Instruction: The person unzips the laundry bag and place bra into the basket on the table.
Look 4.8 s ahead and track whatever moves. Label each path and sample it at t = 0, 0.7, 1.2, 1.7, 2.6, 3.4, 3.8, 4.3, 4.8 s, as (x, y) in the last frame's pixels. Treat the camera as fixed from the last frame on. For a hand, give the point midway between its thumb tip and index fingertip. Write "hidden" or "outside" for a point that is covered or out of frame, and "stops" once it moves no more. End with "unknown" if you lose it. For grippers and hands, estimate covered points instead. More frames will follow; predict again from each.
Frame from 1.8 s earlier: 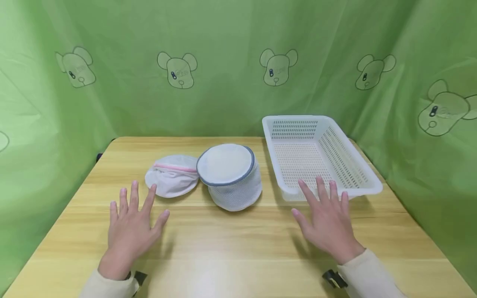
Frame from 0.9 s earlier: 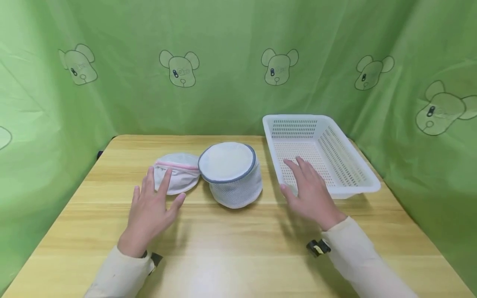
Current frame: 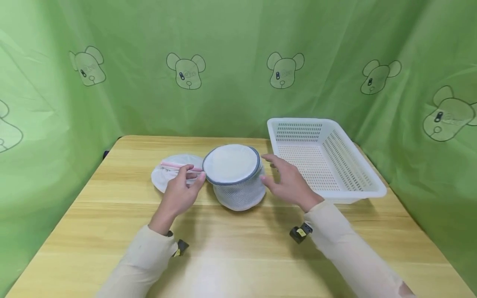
left hand: (211, 168) (224, 173) (234, 179) (240, 177) (227, 175) (241, 176) (245, 177) (247, 175) (248, 179)
right hand: (273, 166) (262, 176) (260, 180) (256, 182) (274, 173) (251, 191) stops

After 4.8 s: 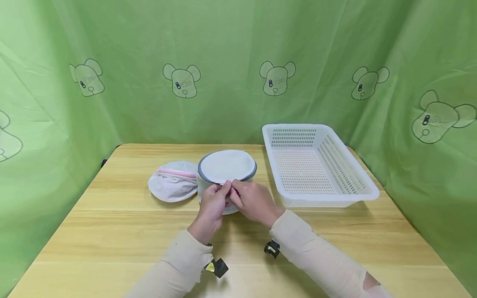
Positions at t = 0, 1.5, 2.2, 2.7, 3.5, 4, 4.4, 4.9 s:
left hand: (243, 183) (243, 185) (242, 186) (240, 185) (231, 186) (226, 184) (222, 185) (222, 184)

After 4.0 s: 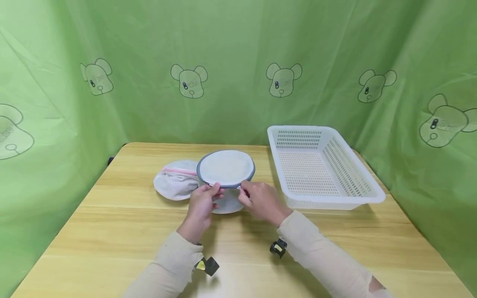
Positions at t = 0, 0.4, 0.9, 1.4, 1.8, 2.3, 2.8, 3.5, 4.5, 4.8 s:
left hand: (231, 184) (227, 185) (227, 184) (225, 184) (223, 184) (221, 183) (218, 182) (212, 182) (228, 187) (247, 195)
right hand: (256, 194) (259, 194) (260, 194) (260, 194) (262, 193) (264, 193) (265, 192) (267, 191) (264, 193) (259, 196)

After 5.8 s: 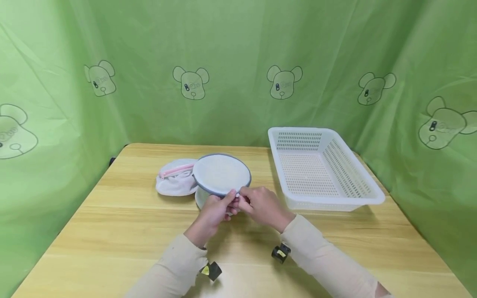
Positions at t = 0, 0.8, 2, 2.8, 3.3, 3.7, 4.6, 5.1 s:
left hand: (250, 194) (245, 194) (245, 192) (241, 193) (237, 192) (235, 192) (228, 190) (226, 189)
right hand: (253, 201) (257, 201) (261, 196) (261, 195) (264, 195) (264, 195) (266, 194) (269, 193)

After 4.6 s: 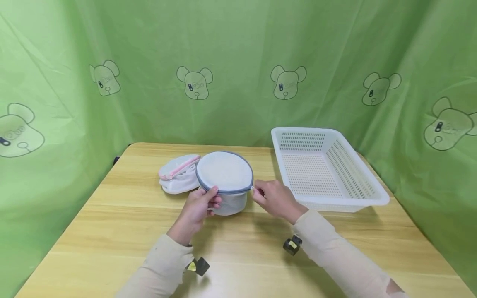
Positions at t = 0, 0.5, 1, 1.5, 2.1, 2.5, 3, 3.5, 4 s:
left hand: (231, 190) (229, 189) (226, 189) (224, 190) (225, 188) (240, 196) (255, 198) (254, 198) (250, 197)
right hand: (270, 194) (272, 194) (276, 193) (279, 191) (274, 195) (269, 197) (258, 205) stops

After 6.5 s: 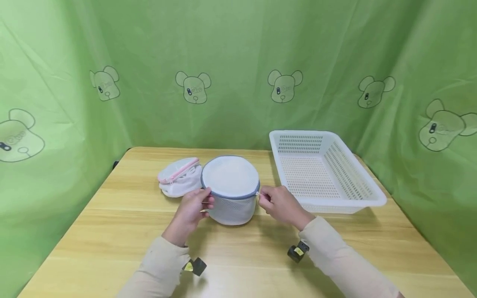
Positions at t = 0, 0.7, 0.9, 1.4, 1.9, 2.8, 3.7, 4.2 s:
white mesh laundry bag with blue zipper: (231, 189) (240, 188) (242, 188) (240, 188) stops
left hand: (225, 191) (250, 200) (249, 200) (243, 199) (237, 197) (231, 197) (253, 207) (258, 212)
right hand: (275, 201) (264, 210) (262, 210) (262, 209) (266, 207) (271, 205) (246, 189) (238, 196)

